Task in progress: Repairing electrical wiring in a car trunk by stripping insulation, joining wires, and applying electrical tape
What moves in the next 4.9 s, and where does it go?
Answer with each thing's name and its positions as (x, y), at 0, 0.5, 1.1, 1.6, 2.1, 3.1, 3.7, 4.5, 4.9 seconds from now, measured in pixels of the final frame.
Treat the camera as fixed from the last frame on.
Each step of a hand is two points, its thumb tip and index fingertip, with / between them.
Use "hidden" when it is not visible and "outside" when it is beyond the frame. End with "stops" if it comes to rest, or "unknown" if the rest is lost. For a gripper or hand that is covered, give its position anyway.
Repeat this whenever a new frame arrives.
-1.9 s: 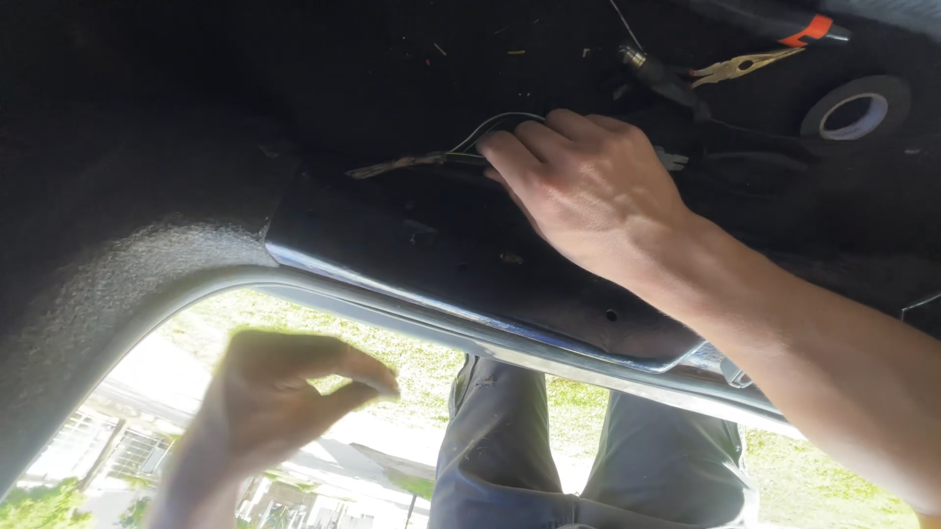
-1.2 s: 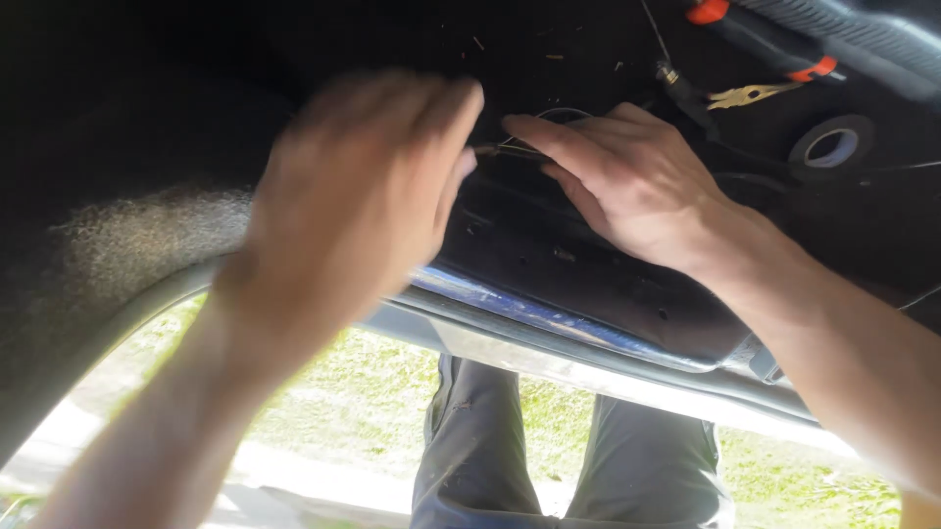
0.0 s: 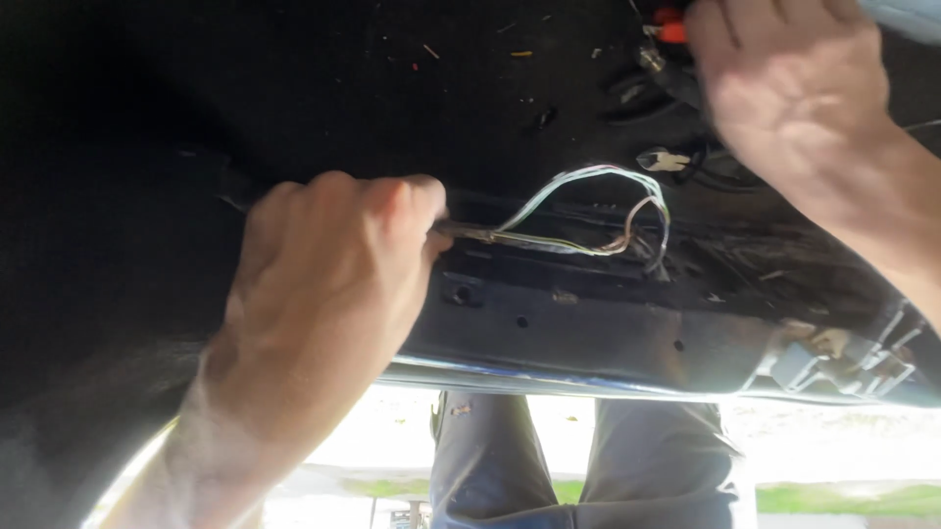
bundle of thin colored wires: (537, 231) (525, 214) (476, 199) (484, 203) (468, 208) (505, 236) (513, 220) (525, 212) (496, 220)
black and orange utility knife: (679, 28) (678, 127) (610, 175) (584, 179) (583, 174) hidden hidden (690, 108) (677, 123)
left hand: (418, 218)/(409, 266) (386, 236)/(398, 274) (327, 260)/(365, 277) (337, 259)/(381, 271) (349, 297)/(391, 267) (373, 283)/(398, 225) (398, 250)/(409, 226) (362, 238)/(361, 278) (377, 239)/(386, 253)
right hand: (742, 20)/(720, 22) (684, 200)/(618, 42) (620, 228)/(588, 126) (562, 170)/(479, 162) (584, 140)/(459, 176) unknown

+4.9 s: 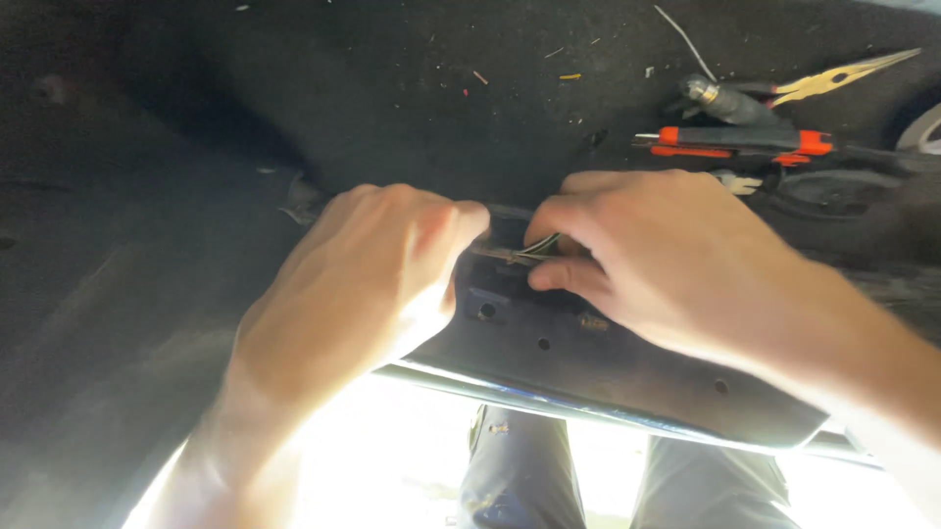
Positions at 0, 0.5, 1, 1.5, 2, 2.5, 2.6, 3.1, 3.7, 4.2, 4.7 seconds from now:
bundle of thin colored wires: (529, 251) (482, 242) (457, 237) (481, 237) (494, 248) (498, 235) (490, 235) (483, 257) (473, 241) (465, 286) (503, 255)
left hand: (424, 264)/(429, 277) (493, 254)/(482, 265) (424, 224)/(446, 230) (482, 428)/(463, 435) (519, 317)/(452, 306) (425, 245)/(433, 257) (439, 256)/(413, 262) (446, 277)/(434, 298) (468, 257)/(398, 241) (445, 295)/(405, 291) outside
right hand: (533, 283)/(547, 255) (536, 228)/(535, 257) (526, 228)/(511, 240) (532, 231)/(502, 229) (525, 238)/(516, 263) (520, 225)/(522, 244) (522, 221)/(518, 244) (485, 245)/(516, 252) (496, 237)/(533, 254) (488, 291)/(535, 290) (508, 222)/(540, 243)

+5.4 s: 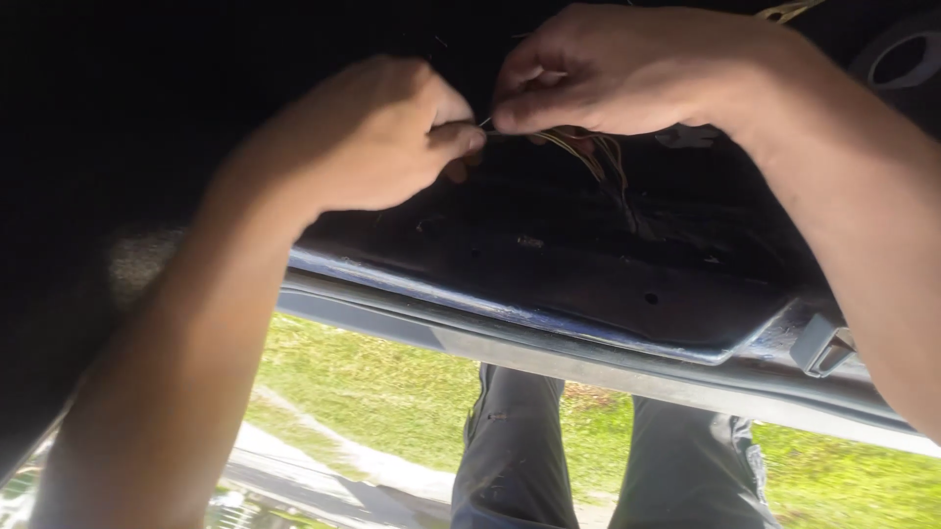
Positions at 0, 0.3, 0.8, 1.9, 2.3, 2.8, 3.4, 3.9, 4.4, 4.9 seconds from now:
bundle of thin colored wires: (507, 131) (528, 116) (522, 99) (519, 129) (584, 132) (581, 161) (513, 116) (514, 115) (506, 110) (491, 101)
strip of black electrical tape: hidden hidden hidden (499, 170) (501, 160) (504, 147) (507, 131) (507, 125) (495, 114) (481, 107)
left hand: (479, 141)/(441, 169) (484, 150)/(473, 145) (496, 124)/(460, 113) (487, 168)/(459, 96) (524, 166)/(484, 144) (556, 139)/(473, 122) (460, 77)/(405, 39) (442, 88)/(436, 96) (437, 141)/(461, 99) (439, 60)/(412, 71)
right hand: (501, 115)/(503, 136) (558, 113)/(537, 99) (542, 142)/(546, 123) (543, 146)/(534, 139) (565, 112)/(572, 105) (552, 117)/(533, 103) (541, 155)/(568, 164) (530, 127)/(549, 120) (534, 114)/(557, 102) (525, 109)/(537, 102)

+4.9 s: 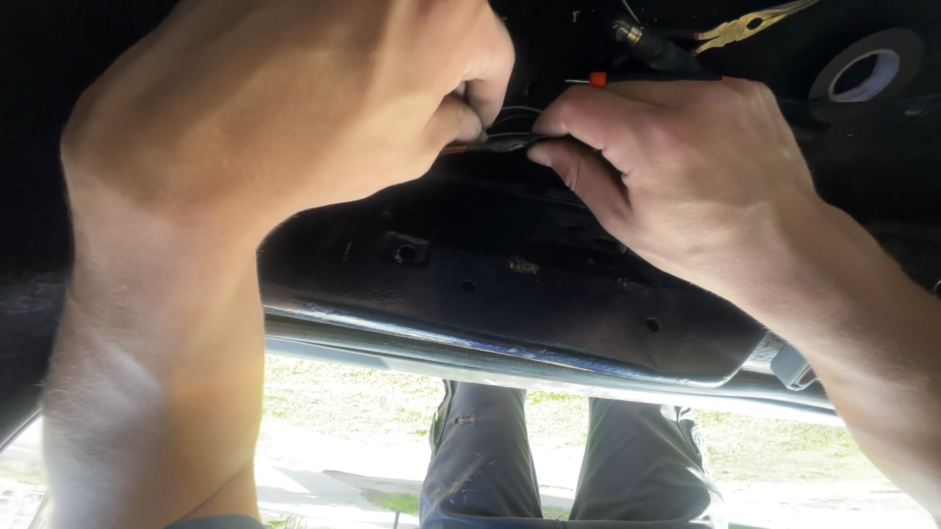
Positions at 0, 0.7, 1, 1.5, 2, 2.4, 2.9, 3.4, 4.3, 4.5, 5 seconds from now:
bundle of thin colored wires: (515, 137) (525, 145) (515, 141) (511, 136) (521, 143) (529, 144) (525, 138) (507, 135) (498, 152) (535, 126) (524, 138)
strip of black electrical tape: (503, 143) (503, 147) (503, 148) (498, 139) (509, 147) (502, 152) (506, 153) (509, 154) (502, 131) (542, 142) (517, 143)
left hand: (459, 90)/(432, 104) (463, 182)/(505, 132) (462, 108)/(434, 113) outside/(456, 48) (478, 120)/(437, 154) (496, 104)/(456, 63) (499, 187)/(458, 140) (507, 124)/(482, 175) (527, 80)/(518, 84) (552, 143)/(550, 75) (515, 138)/(525, 88)
right hand: (546, 143)/(559, 136) (539, 145)/(575, 138) (538, 150)/(565, 141) (538, 156)/(560, 150) (536, 149)/(571, 140) (538, 152)/(538, 118) (536, 132)/(561, 109) (587, 140)/(570, 171) (524, 157)/(566, 155) (537, 141)/(581, 138) (545, 143)/(548, 136)

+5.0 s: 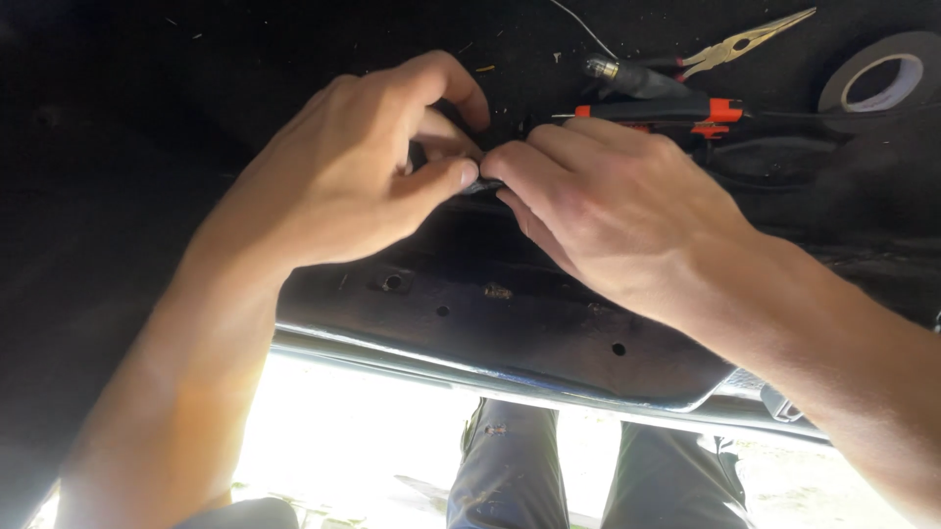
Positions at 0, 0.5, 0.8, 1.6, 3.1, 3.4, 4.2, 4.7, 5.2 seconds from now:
bundle of thin colored wires: (485, 181) (496, 191) (504, 177) (500, 171) (506, 165) (488, 173) (473, 184) (485, 184) (492, 178)
strip of black electrical tape: (479, 185) (487, 200) (495, 183) (481, 152) hidden (455, 131) (431, 124) (473, 195) (472, 190)
left hand: (474, 182)/(480, 138) (492, 250)/(466, 196) (490, 200)/(429, 189) (506, 107)/(470, 85) (514, 114)/(414, 173) (483, 57)/(435, 73) (459, 161)/(424, 77) (474, 234)/(464, 202) (461, 209)/(425, 174)
right hand: (509, 182)/(509, 176) (515, 188)/(522, 175) (522, 187)/(535, 172) (517, 183)/(547, 176) (516, 188)/(524, 174) (513, 205)/(516, 176) (503, 187)/(483, 171) (515, 208)/(514, 141) (514, 191)/(481, 125)

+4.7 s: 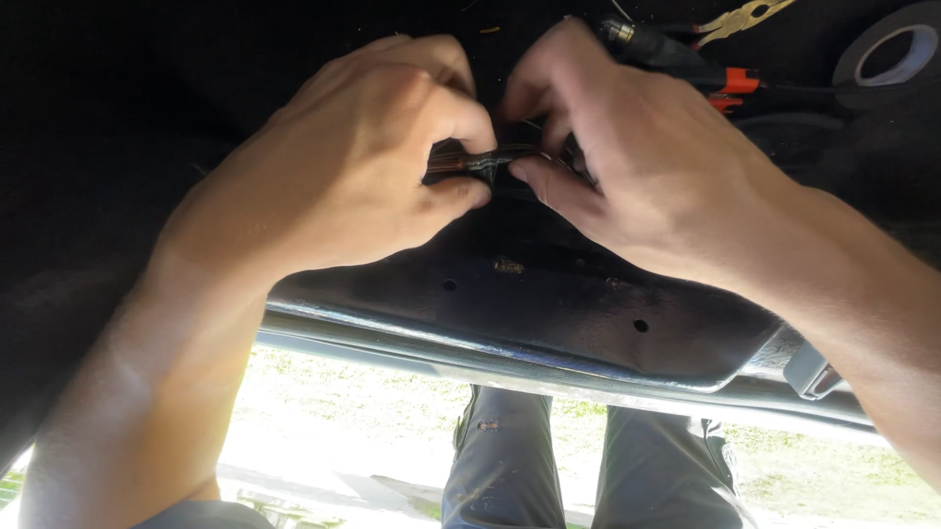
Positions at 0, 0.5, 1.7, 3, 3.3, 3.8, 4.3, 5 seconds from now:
bundle of thin colored wires: (497, 156) (504, 149) (529, 159) (510, 160) (511, 165) (516, 168) (494, 172) (498, 163)
strip of black electrical tape: (484, 168) (479, 164) (469, 181) (561, 7) (572, 33) (560, 61) hidden hidden
left hand: (484, 209)/(474, 175) (466, 185)/(430, 144) (526, 155)/(507, 140) (485, 212)/(478, 168) (483, 175)/(472, 177) (480, 177)/(480, 182) (476, 224)/(471, 132) (468, 170)/(464, 136)
right hand: (527, 183)/(530, 109) (531, 161)/(496, 88) (487, 169)/(535, 129) (580, 13)/(604, 43) (560, 59)/(603, 94) (587, 54)/(551, 50) (515, 213)/(500, 157) (518, 162)/(527, 198)

